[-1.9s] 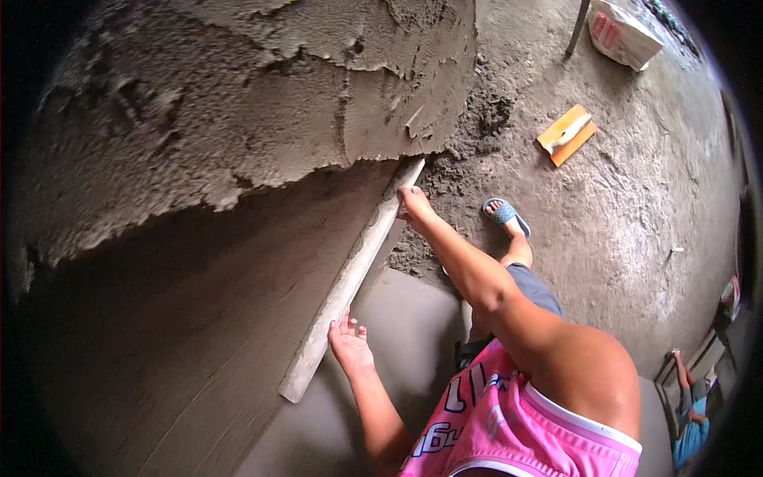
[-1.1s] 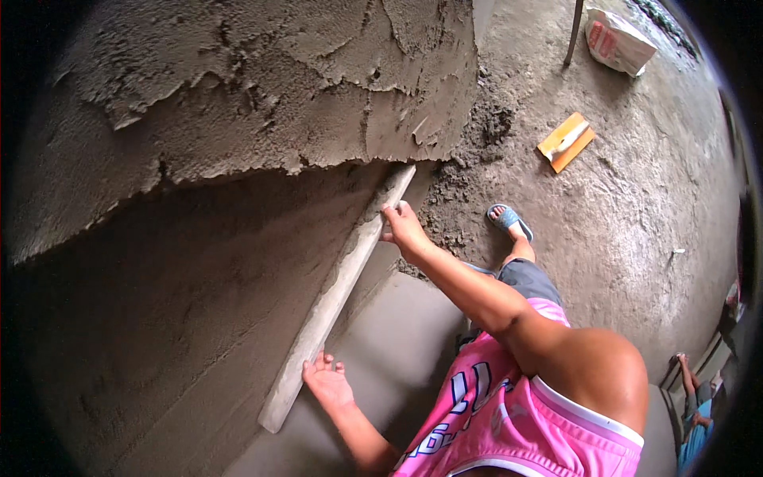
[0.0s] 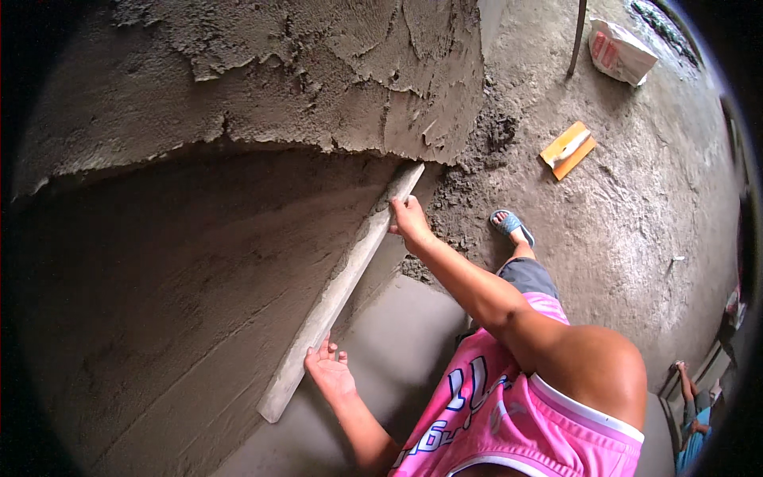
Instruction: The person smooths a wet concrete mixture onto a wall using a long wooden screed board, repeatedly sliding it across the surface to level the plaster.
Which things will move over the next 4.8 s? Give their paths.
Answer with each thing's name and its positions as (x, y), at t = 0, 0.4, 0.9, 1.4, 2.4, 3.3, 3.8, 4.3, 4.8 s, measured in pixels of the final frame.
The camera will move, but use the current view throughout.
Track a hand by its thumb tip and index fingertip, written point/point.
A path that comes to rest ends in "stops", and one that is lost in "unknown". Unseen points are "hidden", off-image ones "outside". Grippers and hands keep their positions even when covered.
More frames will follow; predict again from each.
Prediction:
long gray screed board: (348, 268) (327, 281) (307, 297) (348, 269) (300, 300) (247, 317) (240, 425) (387, 337) (429, 298)
left hand: (308, 352)/(315, 340) (280, 379)/(289, 363) (258, 412)/(268, 397) (312, 338)/(318, 331) (249, 406)/(261, 392) (204, 436)/(217, 418) outside (386, 351)/(393, 351) (435, 302)/(446, 308)
right hand: (393, 197)/(395, 200) (377, 204)/(379, 206) (361, 225)/(364, 224) (399, 195)/(400, 197) (353, 215)/(360, 211) (288, 238)/(304, 233) (283, 351)/(290, 338) (581, 200)/(580, 199) (647, 203)/(648, 201)

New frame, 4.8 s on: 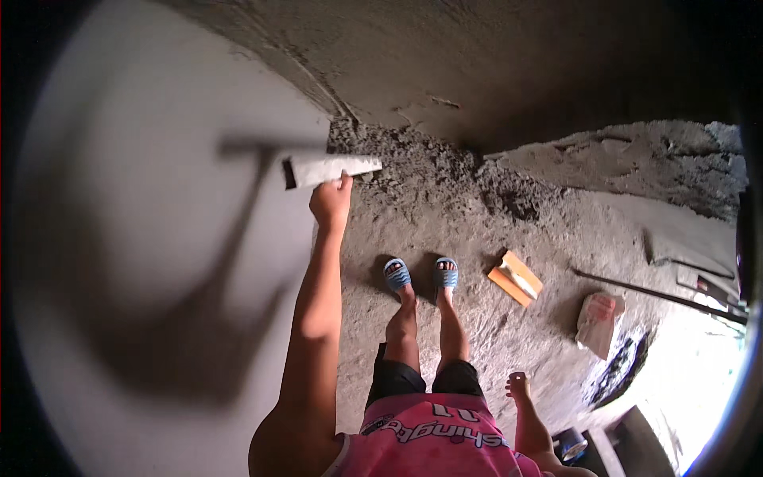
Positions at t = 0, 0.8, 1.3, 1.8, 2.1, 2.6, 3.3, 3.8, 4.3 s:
long gray screed board: (342, 167) (330, 209) stops
left hand: (346, 176)/(339, 194) (325, 240)/(312, 242) (408, 426)/(405, 429) (484, 405)/(488, 400) (442, 466)/(446, 464) (446, 451)/(448, 446) outside outside outside
right hand: (511, 374)/(512, 375) (531, 304)/(534, 298) (387, 211)/(385, 202) (345, 436)/(342, 440) outside (324, 452)/(323, 448) outside outside outside

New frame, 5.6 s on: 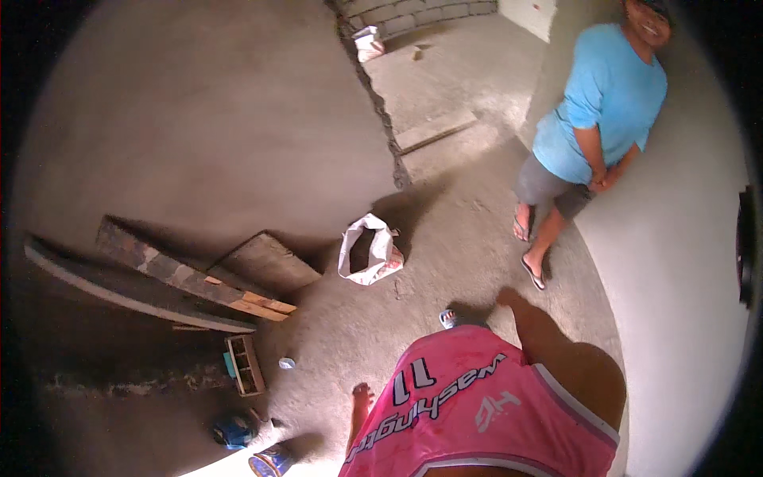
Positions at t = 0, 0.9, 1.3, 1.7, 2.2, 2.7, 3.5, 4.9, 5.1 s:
left hand: (361, 382)/(363, 380) (326, 315)/(324, 312) (291, 351)/(288, 350) (350, 436)/(356, 440) (409, 457)/(422, 453) outside outside outside unknown
right hand: (494, 279)/(498, 282) (410, 257)/(416, 259) (387, 282)/(392, 281) (305, 309)/(309, 305) (274, 433)/(276, 434) outside outside outside outside

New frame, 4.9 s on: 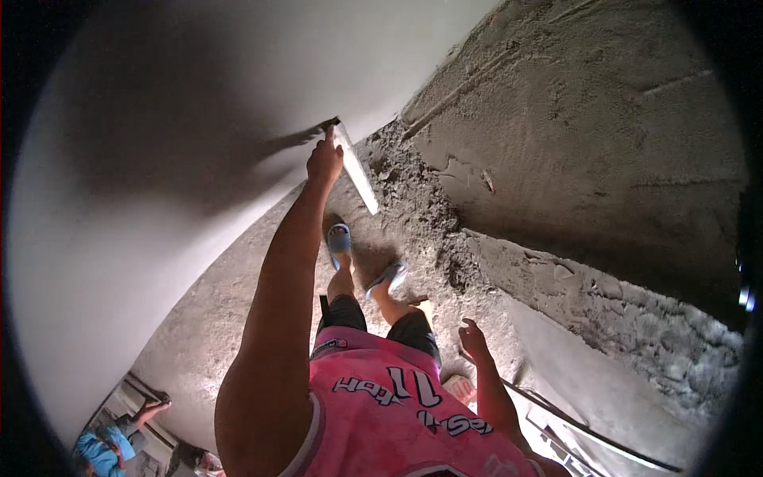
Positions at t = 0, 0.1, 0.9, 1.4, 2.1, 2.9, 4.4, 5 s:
long gray screed board: (358, 173) (364, 177) (417, 223) (425, 223) (436, 225) (484, 199) (487, 168) (498, 154)
left hand: (344, 151)/(333, 129) (353, 161)/(344, 138) (469, 265)/(464, 244) (373, 271)/(358, 264) (361, 276)/(346, 271) (396, 232)/(381, 228) (464, 149)/(469, 160) (480, 130)/(482, 142)
right hand: (460, 331)/(463, 321) (459, 313)/(462, 304) (442, 242)/(451, 244) (448, 232)/(457, 244) (467, 237)/(475, 241) (545, 212)/(539, 221) (562, 202)/(554, 201) (580, 194)/(569, 191)

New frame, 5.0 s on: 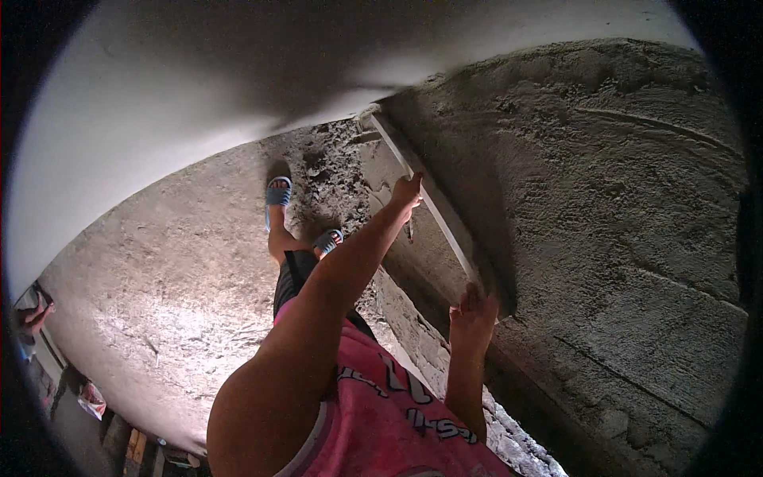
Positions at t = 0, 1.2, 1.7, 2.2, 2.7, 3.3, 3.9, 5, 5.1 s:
long gray screed board: (433, 200) (466, 219) (415, 193) (432, 197) (453, 206) (410, 189) (428, 191) (504, 229) (515, 234)
left hand: (421, 171)/(419, 184) (448, 191)/(444, 200) (403, 164)/(398, 169) (418, 165)/(415, 174) (446, 184)/(436, 184) (397, 169)/(399, 177) (415, 165)/(408, 170) (490, 189)/(482, 194) (502, 192)/(491, 198)
right hand: (496, 298)/(486, 286) (536, 360)/(521, 344) (468, 276)/(456, 270) (490, 298)/(480, 291) (516, 340)/(506, 328) (459, 278)/(452, 274) (481, 294)/(470, 288) (560, 376)/(551, 363) (570, 385)/(561, 372)

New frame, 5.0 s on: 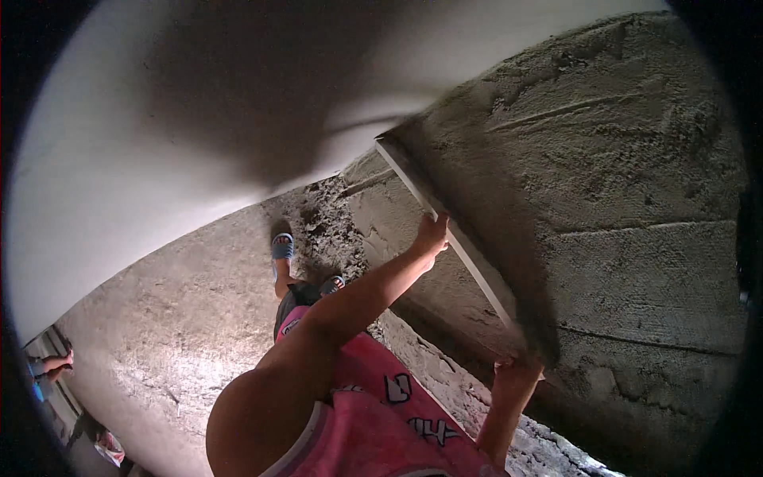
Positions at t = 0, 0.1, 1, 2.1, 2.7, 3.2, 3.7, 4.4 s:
long gray screed board: (461, 241) (469, 242) (553, 251) (358, 259) (359, 250) (372, 247) (382, 247) (385, 226)
left hand: (446, 212)/(443, 219) (454, 212)/(450, 220) (560, 266)/(541, 267) (323, 297)/(332, 297) (328, 263)/(333, 264) (342, 255)/(345, 260) (356, 224)/(363, 232) (371, 206)/(374, 213)
right hand: (541, 355)/(531, 345) (552, 361)/(541, 350) (615, 434)/(612, 418) (368, 267)/(371, 285) (377, 261)/(383, 267) (389, 250)/(397, 252) (423, 291)/(416, 298) (424, 286)/(425, 273)

